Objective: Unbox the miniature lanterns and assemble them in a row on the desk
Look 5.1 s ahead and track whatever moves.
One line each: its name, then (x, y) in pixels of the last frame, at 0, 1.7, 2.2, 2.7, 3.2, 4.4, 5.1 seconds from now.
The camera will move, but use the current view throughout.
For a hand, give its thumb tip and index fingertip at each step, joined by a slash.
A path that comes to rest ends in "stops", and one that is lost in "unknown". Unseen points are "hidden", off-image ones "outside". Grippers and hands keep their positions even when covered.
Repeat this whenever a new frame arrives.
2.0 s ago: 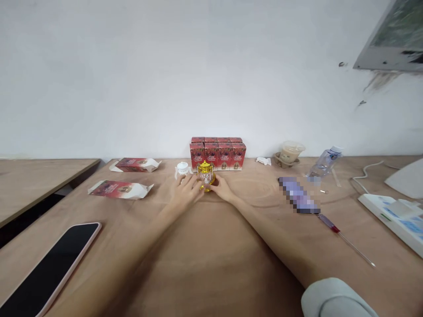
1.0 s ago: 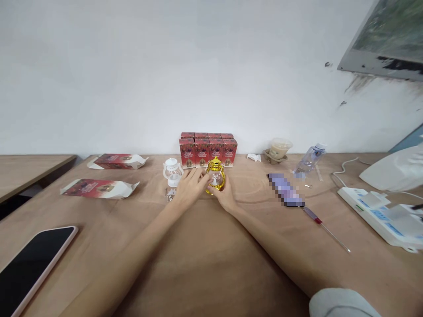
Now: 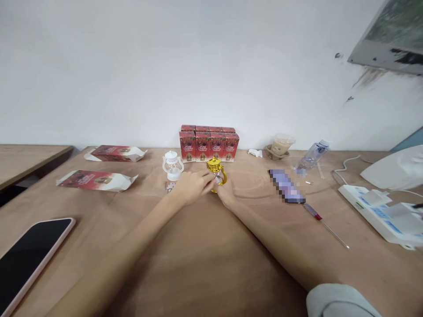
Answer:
gold miniature lantern: (215, 173) (203, 190) (225, 169) (221, 169) (216, 173) stops
left hand: (214, 179)/(208, 184) (208, 171)/(192, 184) (196, 175)/(194, 178) (197, 187)/(195, 185) (197, 188)/(193, 189) (192, 179)/(191, 181) (191, 186)/(192, 184)
right hand: (207, 182)/(210, 176) (202, 204)/(199, 188) (223, 168)/(220, 173) (224, 166)/(219, 168) (216, 170)/(215, 171) stops

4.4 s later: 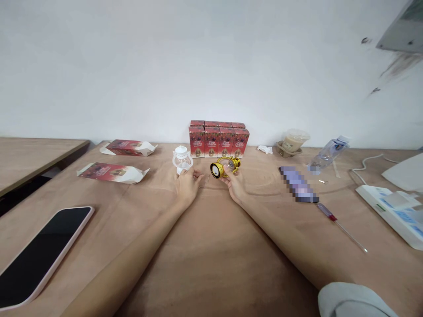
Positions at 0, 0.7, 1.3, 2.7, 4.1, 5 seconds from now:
gold miniature lantern: (225, 167) (225, 168) (225, 168) (219, 171) (209, 165) (208, 166)
left hand: (201, 174)/(200, 175) (199, 181)/(201, 179) (204, 182)/(204, 184) (206, 181)/(206, 183) (196, 173)/(198, 175) (196, 175)/(196, 178)
right hand: (224, 166)/(225, 166) (225, 166)/(226, 166) (223, 167)/(225, 166) (216, 174)/(225, 169) (206, 165)/(214, 161) (203, 170)/(214, 161)

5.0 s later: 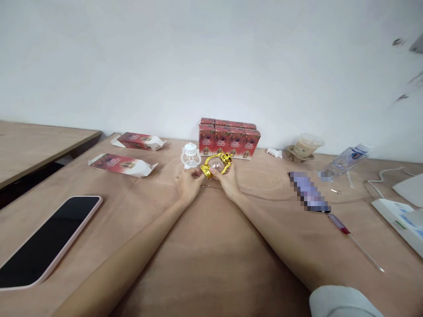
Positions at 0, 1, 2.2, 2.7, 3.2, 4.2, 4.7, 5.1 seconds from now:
gold miniature lantern: (216, 165) (219, 165) (208, 152) (206, 149) (202, 158) stops
red cardboard lantern box: (207, 139) (207, 139) (207, 139) (207, 139) (207, 139) (207, 121) (215, 183) (208, 184)
left hand: (204, 174)/(203, 177) (206, 170)/(205, 174) (208, 197)/(214, 183) (209, 197)/(214, 188) (210, 199)/(213, 191) (215, 202)/(218, 191) (201, 183)/(200, 175) (193, 182)/(193, 180)
right hand: (211, 169)/(223, 161) (221, 162)/(222, 162) (204, 162)/(209, 148) (203, 158)/(210, 143) (217, 160)/(213, 144) (211, 129)/(210, 102) (234, 186)/(237, 168) (242, 176)/(233, 169)

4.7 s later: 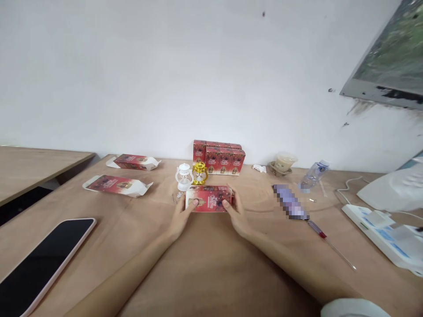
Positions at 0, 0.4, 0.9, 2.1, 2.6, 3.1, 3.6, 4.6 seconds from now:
red cardboard lantern box: (209, 199) (202, 200) (197, 195) (181, 156) (147, 131) (174, 153) (185, 159) (173, 155)
black miniature lantern: hidden hidden hidden (228, 175) (216, 176) stops
left hand: (196, 199)/(195, 192) (189, 199)/(188, 197) (183, 195)/(184, 196) (183, 175)/(170, 142) (163, 147)/(132, 107) (182, 162)/(184, 147) (186, 166)/(182, 146) (184, 166)/(196, 144)
right hand: (225, 200)/(227, 184) (232, 191)/(224, 185) (226, 197)/(219, 199) (239, 160)/(238, 158) (218, 162)/(219, 165) (195, 170)/(198, 157) (209, 158)/(208, 175) (241, 151)/(228, 138)

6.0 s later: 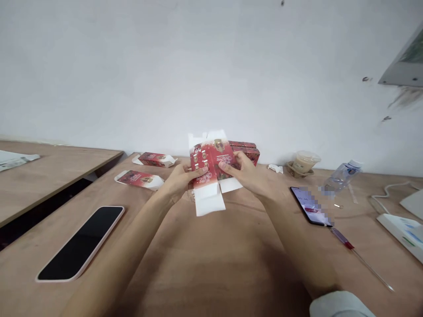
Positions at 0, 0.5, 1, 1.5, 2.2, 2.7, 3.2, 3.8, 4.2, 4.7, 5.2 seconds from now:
red cardboard lantern box: (211, 165) (154, 160) stops
black miniature lantern: (230, 174) (230, 174) (231, 173) (245, 192) (236, 211) (224, 240) (239, 226) (257, 187) (255, 187) (221, 213) (211, 197)
left hand: (211, 171)/(206, 168) (159, 123)/(161, 118) (219, 190)/(223, 188) (238, 201)/(238, 196) (229, 209)/(220, 212) (232, 223)/(225, 232) (229, 224)/(227, 229) (235, 183)/(232, 186) (235, 198)/(230, 195) (217, 208)/(225, 197) (215, 200)/(211, 187)
right hand: (220, 164)/(226, 157) (244, 169)/(251, 163) (225, 185)/(232, 172) (237, 201)/(242, 193) (227, 221)/(230, 207) (224, 236)/(220, 226) (228, 229)/(225, 223) (250, 192)/(248, 186) (253, 189)/(248, 186) (239, 197)/(234, 193) (232, 196)/(233, 185)

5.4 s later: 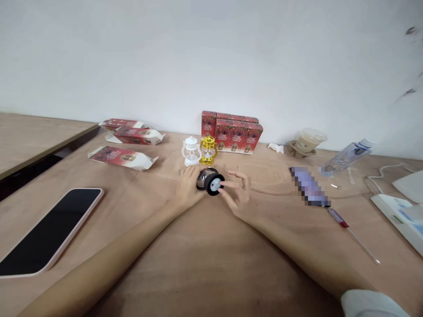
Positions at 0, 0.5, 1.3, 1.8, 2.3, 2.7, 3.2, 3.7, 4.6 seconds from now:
black miniature lantern: (210, 181) (206, 173) (214, 182) (207, 171) (201, 167) (203, 167) (204, 171) (211, 179) (212, 181)
left hand: (210, 185)/(209, 170) (208, 181)/(203, 168) (211, 187)/(209, 174) (211, 180)/(203, 170) (207, 175)/(198, 165) (207, 177)/(200, 164) (204, 180)/(202, 166) (209, 185)/(209, 170) (212, 189)/(205, 176)
right hand: (223, 188)/(222, 183) (234, 177)/(231, 175) (229, 182)/(227, 182) (234, 167)/(234, 171) (227, 176)/(231, 164) (225, 176)/(228, 168) (227, 176)/(225, 171) (223, 187)/(221, 187) (229, 181)/(227, 181)

